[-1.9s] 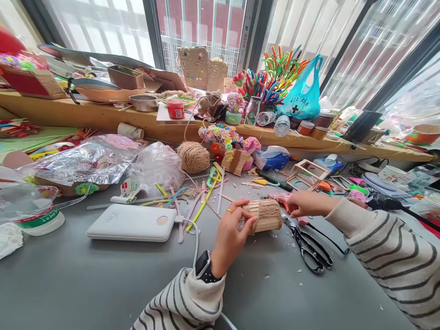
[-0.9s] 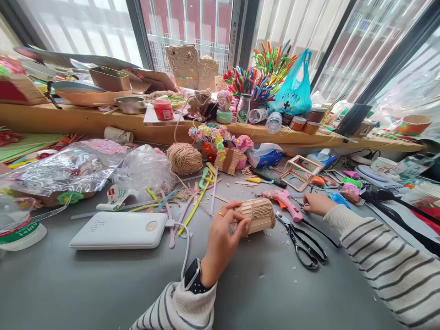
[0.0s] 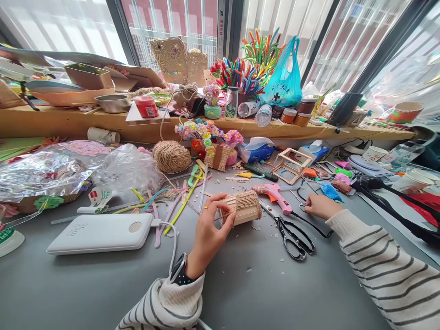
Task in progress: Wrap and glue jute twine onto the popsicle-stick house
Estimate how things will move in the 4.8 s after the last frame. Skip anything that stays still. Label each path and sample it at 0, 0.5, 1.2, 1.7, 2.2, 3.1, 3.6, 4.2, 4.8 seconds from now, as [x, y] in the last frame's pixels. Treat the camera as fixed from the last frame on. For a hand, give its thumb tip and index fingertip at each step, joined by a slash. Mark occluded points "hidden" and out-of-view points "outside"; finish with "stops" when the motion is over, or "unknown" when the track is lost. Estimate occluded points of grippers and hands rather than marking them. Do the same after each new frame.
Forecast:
small silver scissors: [301, 200] [299, 196] [247, 230] [247, 230] [245, 230] stops
right hand: [306, 207]/[307, 207] [300, 205]/[302, 208] [253, 242]/[246, 259] [250, 241]/[245, 259] [243, 242]/[239, 256] [237, 239]/[243, 252] [236, 237]/[244, 252] [233, 238]/[244, 253] [230, 238]/[245, 251]

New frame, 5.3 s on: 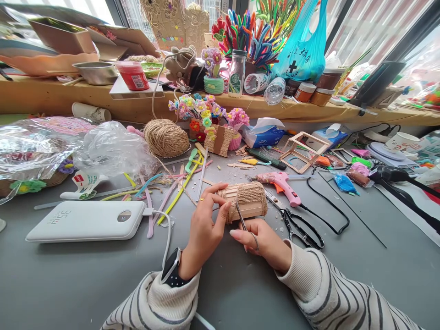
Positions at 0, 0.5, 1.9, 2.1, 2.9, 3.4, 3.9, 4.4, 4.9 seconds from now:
popsicle-stick house wrapped in twine: [243, 202] [243, 203] [245, 207] [245, 207] [231, 202] [228, 196] stops
small silver scissors: [244, 227] [244, 227] [284, 206] [276, 202] [268, 195] stops
strand of jute twine: [210, 185] [210, 187] [214, 193] [214, 193] [209, 198] [231, 191] [232, 194] [231, 194] [225, 195]
left hand: [227, 204]/[227, 209] [228, 205]/[228, 210] [227, 213]/[228, 218] [227, 213]/[227, 219] [208, 204]/[209, 209] [229, 202]/[238, 196] [230, 203]/[238, 203] [229, 204]/[237, 203] [219, 201]/[222, 201]
right hand: [229, 232]/[247, 245] [229, 231]/[248, 244] [268, 213]/[289, 218] [267, 209]/[281, 213] [244, 212]/[245, 214] [245, 201]/[242, 204] [244, 203]/[241, 204] [244, 199]/[247, 208] [246, 196]/[250, 208]

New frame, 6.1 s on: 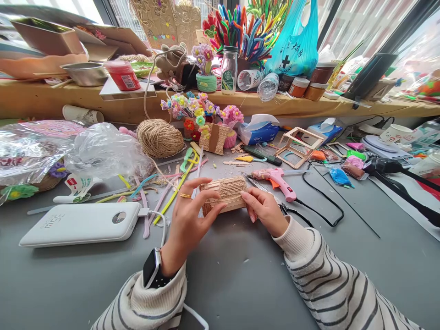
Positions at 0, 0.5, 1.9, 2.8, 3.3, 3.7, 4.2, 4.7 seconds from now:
pink hot glue gun: [276, 178] [276, 178] [279, 171] [274, 181] [269, 183] stops
strand of jute twine: [206, 193] [203, 192] [194, 183] [196, 178] stops
left hand: [222, 201]/[218, 197] [206, 196]/[206, 203] [222, 206]/[204, 185] stops
right hand: [241, 192]/[244, 205] [244, 190]/[243, 203] [279, 172]/[281, 178] [263, 193]/[276, 185] [261, 195]/[274, 178] [261, 195]/[273, 179] stops

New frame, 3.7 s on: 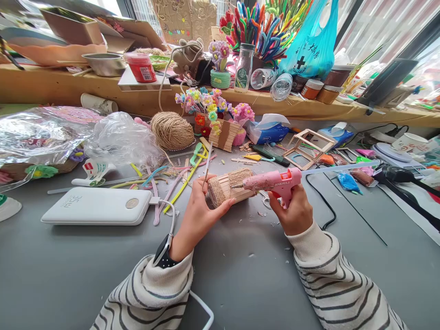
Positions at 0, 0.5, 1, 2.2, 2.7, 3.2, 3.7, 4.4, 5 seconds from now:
pink hot glue gun: [278, 182] [278, 181] [280, 182] [284, 181] [285, 182] [287, 180] [289, 180] [290, 180] [295, 180]
right hand: [269, 192]/[283, 177] [271, 193]/[282, 178] [272, 194]/[283, 181] [278, 193]/[290, 175] [278, 193]/[290, 178] [281, 191]/[292, 177] [283, 191]/[295, 174] [287, 190]/[294, 179] [290, 191]/[297, 180]

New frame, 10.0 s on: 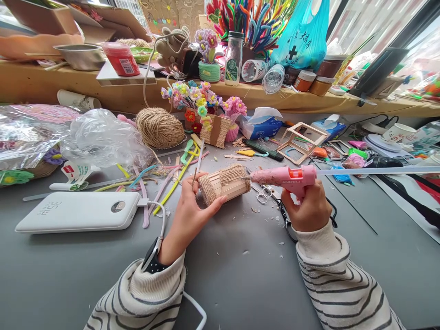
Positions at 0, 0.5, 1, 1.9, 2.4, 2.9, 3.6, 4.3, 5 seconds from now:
pink hot glue gun: [291, 178] [291, 182] [291, 185] [291, 185] [304, 162] [282, 172] [285, 175] stops
strand of jute twine: [195, 173] [195, 174] [195, 174] [196, 174] [192, 174] [190, 173] [156, 163] [210, 180] [218, 183]
left hand: [221, 196]/[204, 178] [222, 196]/[205, 178] [222, 197]/[205, 179] [222, 197]/[205, 180] [220, 197]/[203, 182] [219, 200]/[203, 186] [142, 191]/[164, 206] [207, 177]/[213, 180] [217, 189]/[222, 189]
right hand: [288, 188]/[297, 173] [285, 190]/[298, 177] [287, 189]/[301, 177] [285, 190]/[291, 180] [291, 173]/[304, 174] [284, 169]/[294, 166] [234, 200]/[233, 198] [239, 197]/[239, 204] [238, 200]/[236, 196]

